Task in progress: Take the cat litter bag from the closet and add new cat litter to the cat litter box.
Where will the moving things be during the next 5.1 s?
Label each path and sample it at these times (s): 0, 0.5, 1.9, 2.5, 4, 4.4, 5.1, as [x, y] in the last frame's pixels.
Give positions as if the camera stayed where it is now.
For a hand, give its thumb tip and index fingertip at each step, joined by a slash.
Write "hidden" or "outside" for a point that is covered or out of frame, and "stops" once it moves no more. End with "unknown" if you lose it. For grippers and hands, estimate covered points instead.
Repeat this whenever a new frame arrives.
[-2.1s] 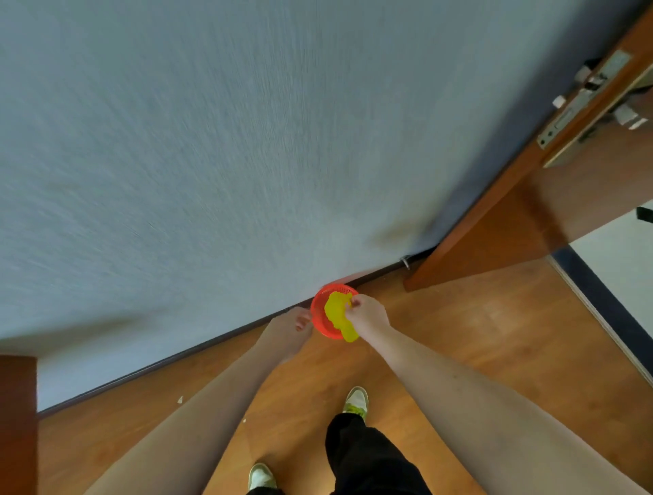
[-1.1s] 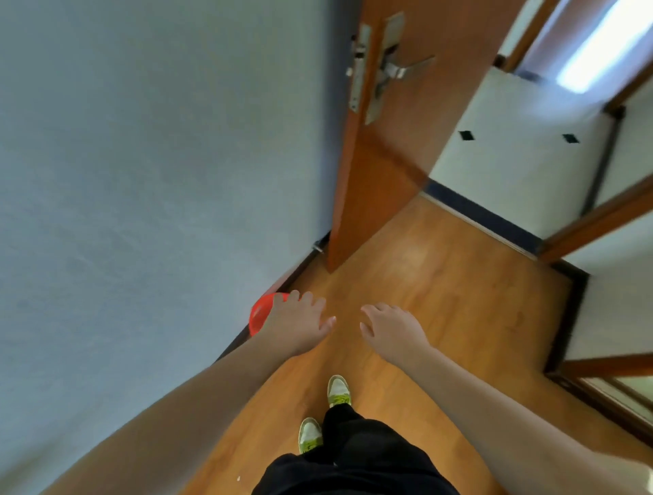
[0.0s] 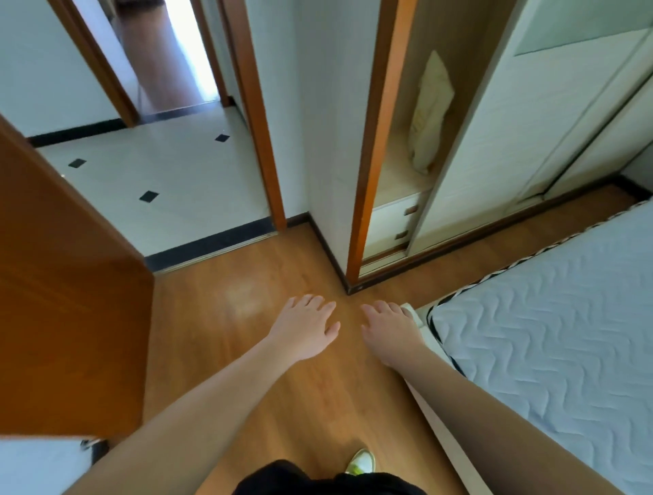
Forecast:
white and yellow cat litter bag: [430, 112] [430, 112] [430, 112] [428, 110] [428, 193] [462, 209] [514, 333]
left hand: [340, 320]/[335, 296] [379, 225]/[378, 211] [444, 85]/[439, 78] [432, 101]/[426, 88] [444, 126]/[444, 103] [466, 144]/[472, 141] [619, 303]/[599, 294]
right hand: [361, 320]/[361, 302] [395, 237]/[397, 225] [458, 89]/[456, 78] [448, 92]/[457, 81] [486, 120]/[478, 127] [540, 153]/[530, 158] outside

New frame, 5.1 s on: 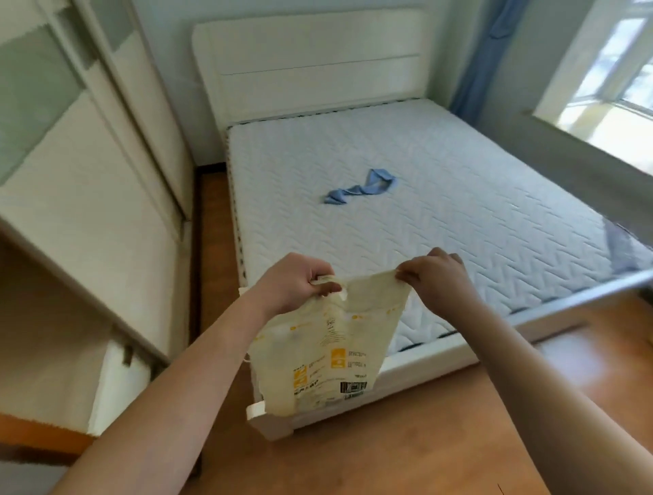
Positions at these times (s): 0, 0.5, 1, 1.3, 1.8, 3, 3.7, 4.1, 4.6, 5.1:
white and yellow cat litter bag: [324, 342] [574, 363] outside outside outside outside outside outside outside outside
left hand: [342, 288]/[330, 293] [604, 321]/[583, 315] outside outside outside outside outside outside outside outside
right hand: [399, 269]/[393, 272] [594, 324]/[591, 312] outside outside outside outside outside outside outside outside

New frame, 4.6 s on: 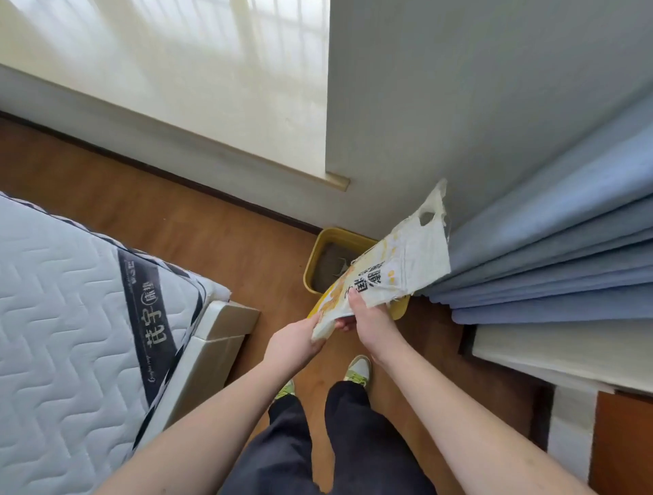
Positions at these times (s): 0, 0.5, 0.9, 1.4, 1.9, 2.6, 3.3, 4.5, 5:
white and yellow cat litter bag: [380, 272] [359, 292] [351, 300] [356, 298] [362, 301] [352, 312] [342, 316] [350, 314] [351, 308]
left hand: [330, 332]/[329, 315] [290, 342]/[297, 340] [297, 348]/[302, 344] [306, 349]/[308, 341] [305, 346]/[306, 337] [309, 358]/[309, 347] [313, 355]/[313, 346] [319, 356]/[322, 351] [323, 354]/[325, 348]
right hand: [352, 291]/[338, 309] [353, 298]/[344, 310] [329, 317]/[330, 323] [331, 330]/[324, 333] [339, 324]/[336, 324] [351, 327]/[351, 328] [348, 329]/[345, 327] [357, 328]/[353, 326] [355, 320]/[353, 320]

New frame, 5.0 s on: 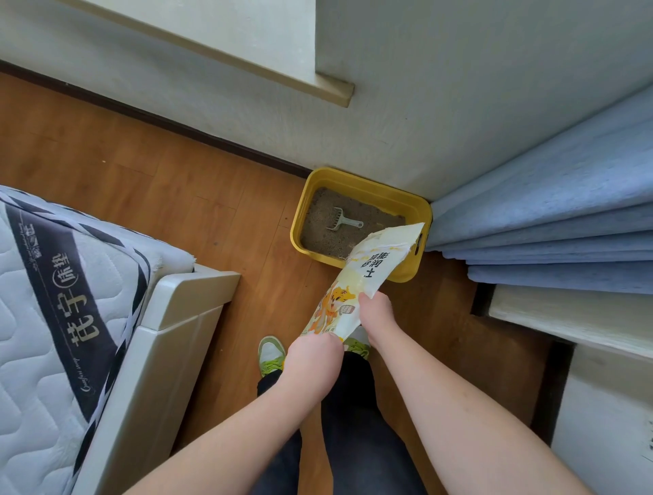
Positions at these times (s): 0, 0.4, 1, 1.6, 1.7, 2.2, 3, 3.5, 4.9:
white and yellow cat litter bag: [357, 281] [361, 285] [391, 259] [388, 268] [389, 271] [381, 290] [384, 290] [381, 292] [370, 290]
left hand: [322, 350]/[324, 340] [327, 347]/[330, 335] [359, 327]/[360, 312] [362, 328]/[362, 316] [359, 333]/[359, 325] [350, 354]/[351, 348] [353, 350]/[356, 342] [350, 350]/[351, 344] [299, 376]/[301, 365]
right hand: [362, 295]/[358, 294] [374, 292]/[372, 293] [402, 264]/[397, 271] [399, 273]/[396, 278] [398, 280]/[396, 284] [392, 297]/[388, 301] [396, 295]/[391, 298] [394, 297]/[391, 300] [387, 285]/[386, 291]

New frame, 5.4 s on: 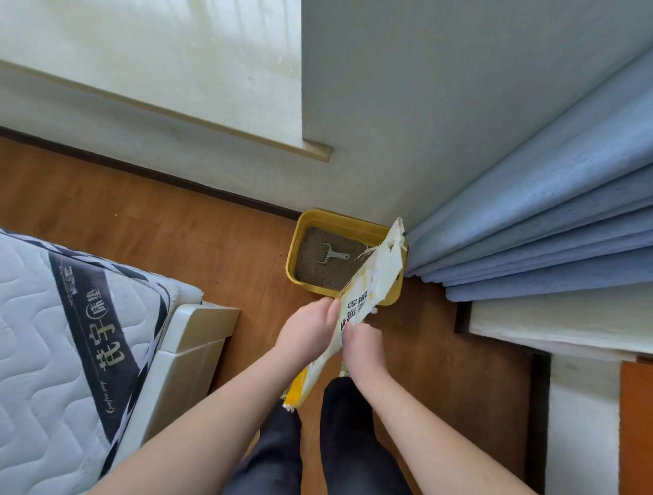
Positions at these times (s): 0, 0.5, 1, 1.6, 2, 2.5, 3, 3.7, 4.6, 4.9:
white and yellow cat litter bag: [359, 301] [394, 275] [356, 305] [317, 326] [321, 347] [217, 494] outside hidden hidden hidden
left hand: [338, 300]/[334, 317] [376, 279]/[375, 288] [335, 313]/[347, 295] [286, 314]/[298, 275] [312, 247]/[339, 256] [285, 281]/[287, 309] unknown
right hand: [349, 328]/[347, 342] [335, 345]/[329, 356] [449, 209]/[393, 249] [365, 273]/[337, 283] [461, 238]/[395, 262] [449, 346]/[492, 260] [338, 476]/outside unknown

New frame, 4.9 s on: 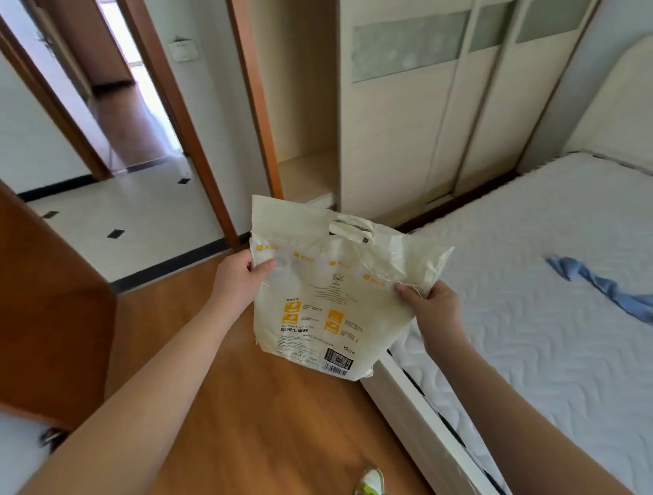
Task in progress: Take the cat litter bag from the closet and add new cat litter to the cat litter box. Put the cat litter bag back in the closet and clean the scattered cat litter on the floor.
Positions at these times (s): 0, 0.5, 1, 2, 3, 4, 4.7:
white and yellow cat litter bag: [335, 291] [302, 222] [303, 186] [313, 147] [314, 131] [308, 134] [308, 134]
left hand: [273, 259]/[275, 257] [263, 198]/[262, 202] [276, 161]/[270, 170] [293, 128]/[289, 130] [303, 118]/[295, 116] [328, 148]/[328, 149] [359, 159]/[361, 155]
right hand: [398, 286]/[403, 282] [335, 203]/[339, 199] [317, 170]/[319, 165] [329, 135]/[331, 139] [323, 130]/[321, 132] [338, 143]/[342, 146] [368, 163]/[377, 164]

